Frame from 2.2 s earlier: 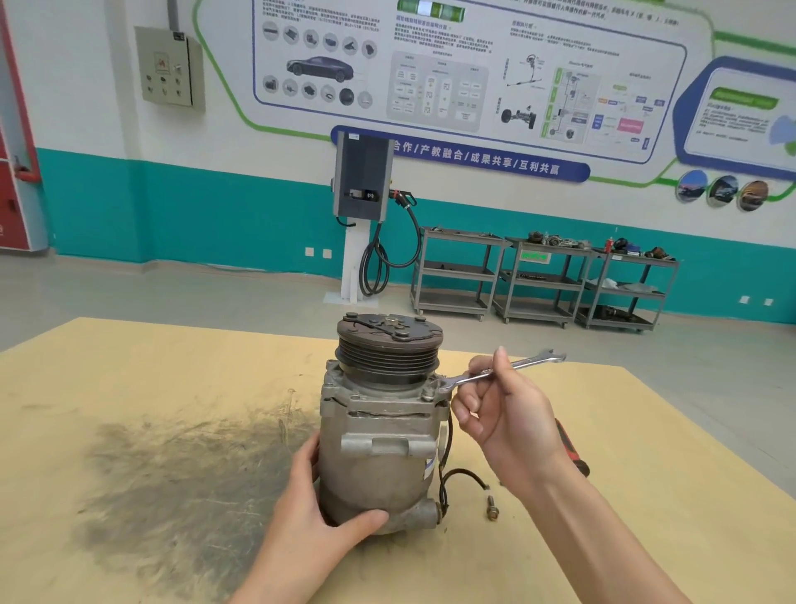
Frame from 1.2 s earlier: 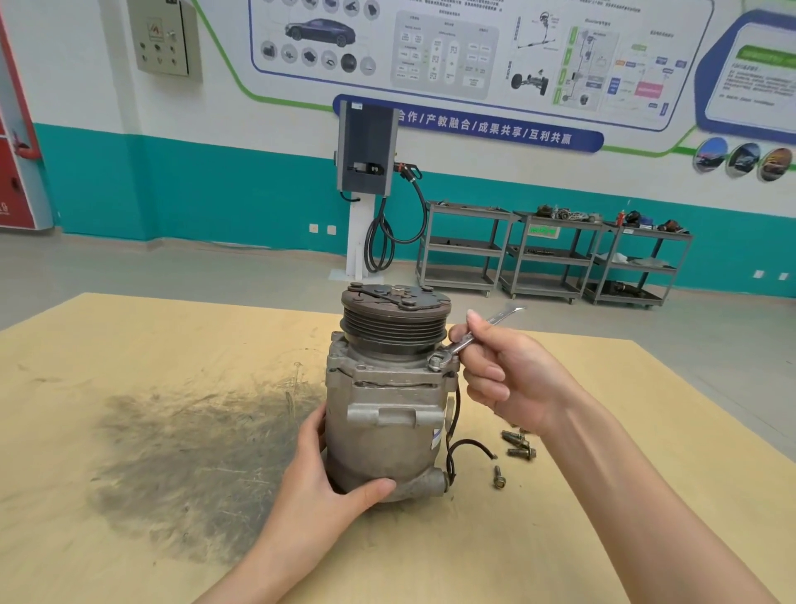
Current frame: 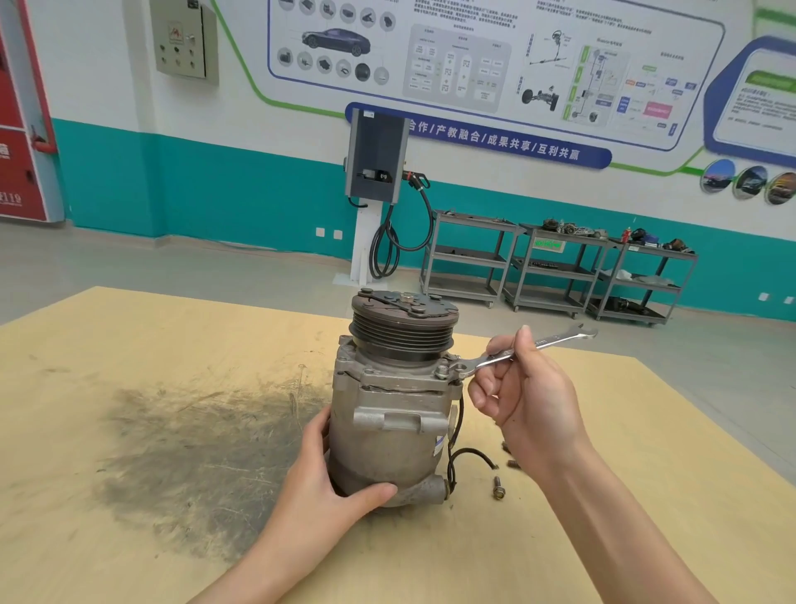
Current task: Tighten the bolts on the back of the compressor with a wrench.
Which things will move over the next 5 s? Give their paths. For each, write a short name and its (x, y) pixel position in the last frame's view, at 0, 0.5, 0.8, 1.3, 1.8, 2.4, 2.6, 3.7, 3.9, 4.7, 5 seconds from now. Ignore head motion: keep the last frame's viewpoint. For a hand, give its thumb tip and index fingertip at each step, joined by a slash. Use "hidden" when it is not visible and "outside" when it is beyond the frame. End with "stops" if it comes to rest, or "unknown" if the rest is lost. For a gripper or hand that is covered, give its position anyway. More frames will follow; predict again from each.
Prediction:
silver open-ended wrench: (520, 351) (486, 337) (513, 355) (517, 371) (509, 347) (495, 341) (499, 344) (493, 349) (481, 350) (362, 404) (343, 391)
right hand: (519, 326)/(483, 351) (475, 319)/(454, 347) (497, 332)/(465, 359) (457, 339)/(456, 363) (499, 324)/(477, 352) (501, 308)/(482, 340) (504, 316)/(480, 345) (491, 324)/(474, 346) (482, 324)/(466, 347) (394, 377)/(410, 392) (374, 398)/(390, 393)

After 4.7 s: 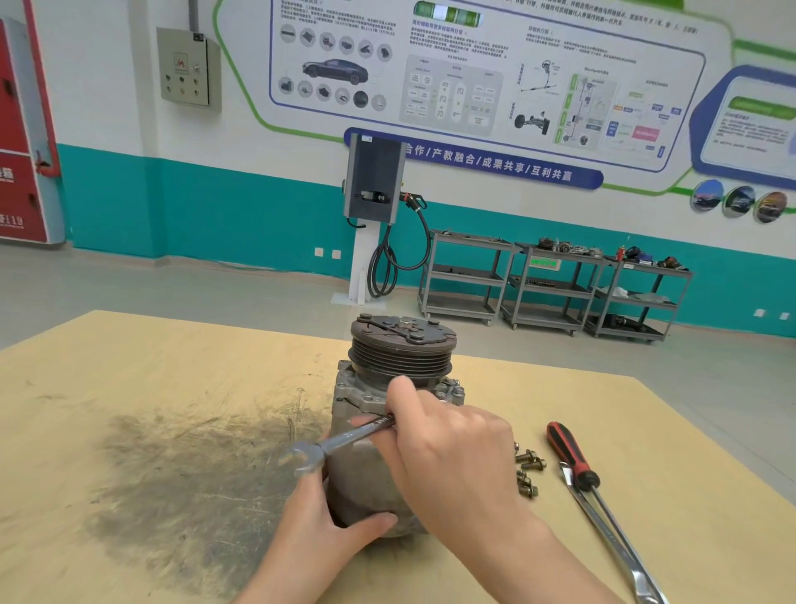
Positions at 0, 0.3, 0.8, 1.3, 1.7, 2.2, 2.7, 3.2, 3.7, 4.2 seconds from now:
silver open-ended wrench: (361, 433) (341, 419) (527, 349) (482, 376) (472, 374) (480, 383) (502, 440) (504, 374) (480, 366) (463, 435)
left hand: (396, 526)/(344, 430) (398, 528)/(337, 426) stops
right hand: (393, 405)/(409, 420) (373, 426)/(389, 421) (526, 317)/(498, 354) (475, 351)/(469, 369) (462, 353)/(462, 369) (472, 359)/(463, 378) (457, 392)/(456, 415) (507, 346)/(485, 378) (469, 343)/(460, 372) (429, 388)/(436, 416)

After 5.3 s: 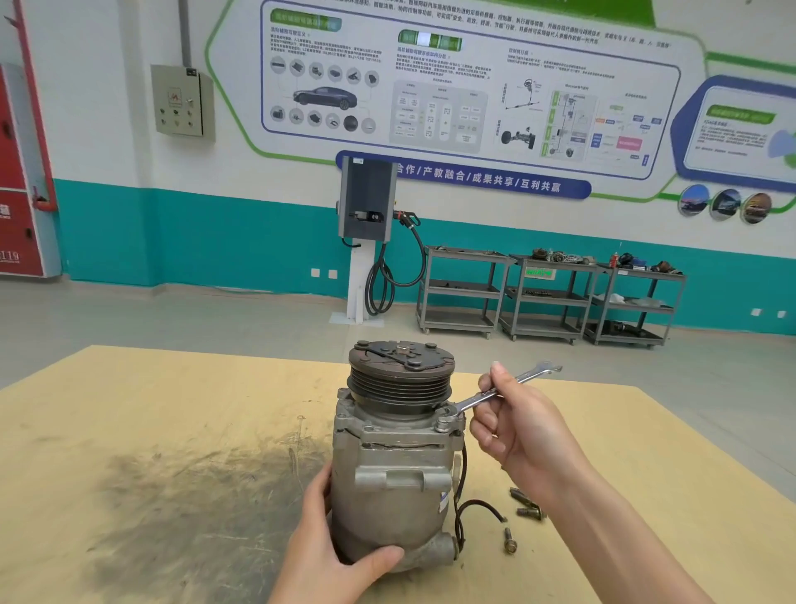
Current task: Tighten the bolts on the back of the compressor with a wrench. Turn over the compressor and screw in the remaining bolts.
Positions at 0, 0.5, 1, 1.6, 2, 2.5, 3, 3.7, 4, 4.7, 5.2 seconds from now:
silver open-ended wrench: (498, 391) (497, 399) (470, 391) (492, 471) (410, 459) (539, 427) (548, 436) (553, 412) (624, 515) (563, 577) (556, 580)
right hand: (488, 365)/(478, 392) (488, 369)/(482, 397) (459, 363)/(454, 389) (442, 423)/(445, 446) (399, 436)/(415, 435) (483, 407)/(468, 435) (521, 409)/(499, 436) (553, 395)/(537, 413) (597, 514)/(579, 513) (545, 542)/(525, 493) (458, 380)/(471, 341)

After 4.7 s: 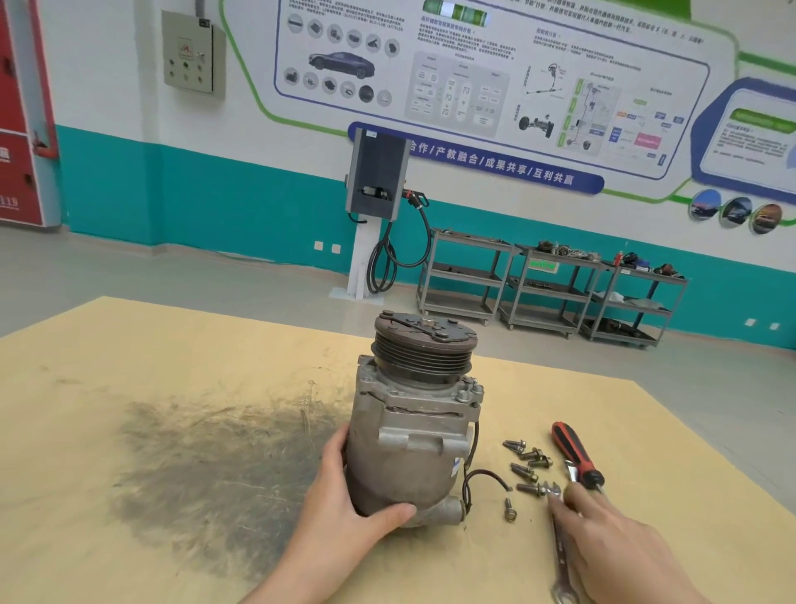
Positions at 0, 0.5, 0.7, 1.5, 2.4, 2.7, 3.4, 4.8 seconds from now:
left hand: (416, 514)/(355, 414) (412, 510)/(358, 420) (412, 511)/(361, 424) (415, 512)/(353, 415) (423, 521)/(359, 415) (419, 519)/(366, 428) (404, 512)/(362, 429) (356, 487)/(326, 433)
right hand: (543, 514)/(527, 469) (485, 354)/(499, 318) (387, 331)/(457, 273) (372, 335)/(401, 288) (340, 335)/(388, 303) (352, 340)/(377, 319) (392, 361)/(363, 323) (394, 337)/(371, 299)

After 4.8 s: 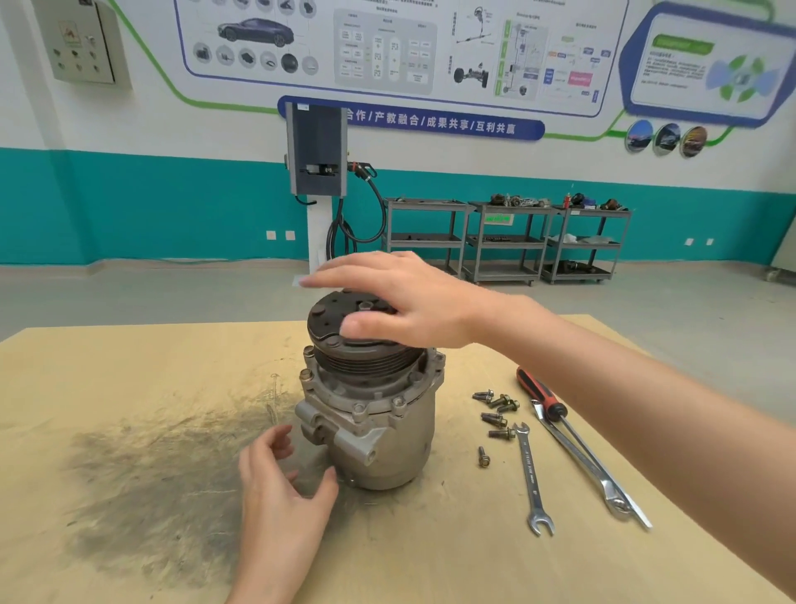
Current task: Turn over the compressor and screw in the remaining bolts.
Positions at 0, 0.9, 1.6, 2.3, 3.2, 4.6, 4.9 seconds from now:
flanged hex bolt: (483, 457) hidden (432, 329) (429, 334) hidden hidden hidden
left hand: (332, 467)/(292, 421) (362, 473)/(318, 400) (359, 470)/(317, 402) (345, 467)/(321, 406) (349, 469)/(319, 404) (341, 470)/(313, 409) (341, 470)/(313, 408)
right hand: (332, 313)/(305, 278) (475, 429)/(461, 431) (430, 311)/(415, 324) (432, 331)/(411, 323) (426, 333)/(422, 327) (425, 334)/(417, 332) (422, 335)/(420, 334)

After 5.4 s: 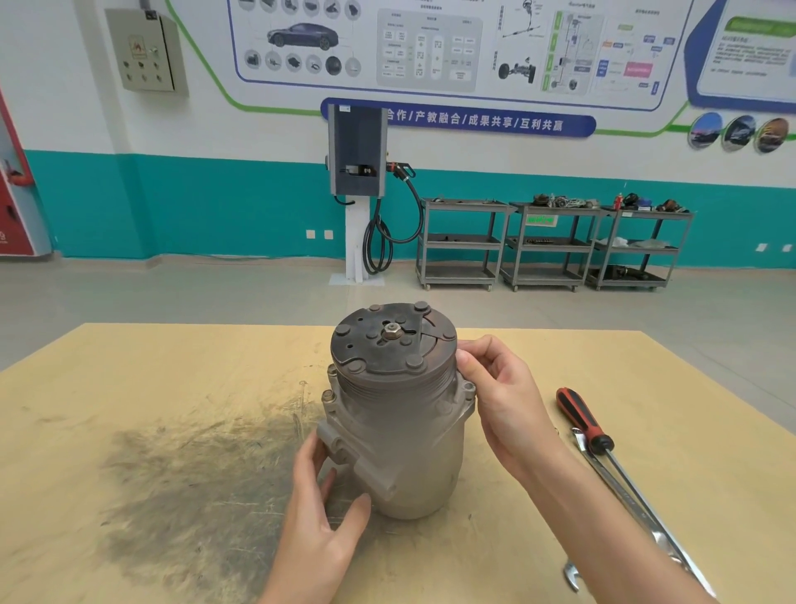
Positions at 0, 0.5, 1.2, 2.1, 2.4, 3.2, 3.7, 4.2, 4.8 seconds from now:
silver open-ended wrench: (572, 573) (572, 573) (572, 573) (572, 573) (572, 573) (581, 541) (610, 372) (513, 327) (507, 329)
left hand: (365, 494)/(333, 422) (363, 492)/(333, 423) (366, 495)/(336, 421) (356, 492)/(331, 427) (355, 488)/(331, 425) (354, 495)/(328, 426) (347, 493)/(328, 429) stops
right hand: (452, 354)/(448, 353) (452, 354)/(448, 352) (453, 355)/(450, 355) (494, 343)/(479, 337) (559, 427)/(544, 421) (577, 512)/(556, 508) (577, 348)/(559, 338) (509, 300)/(491, 319) (502, 308)/(485, 330)

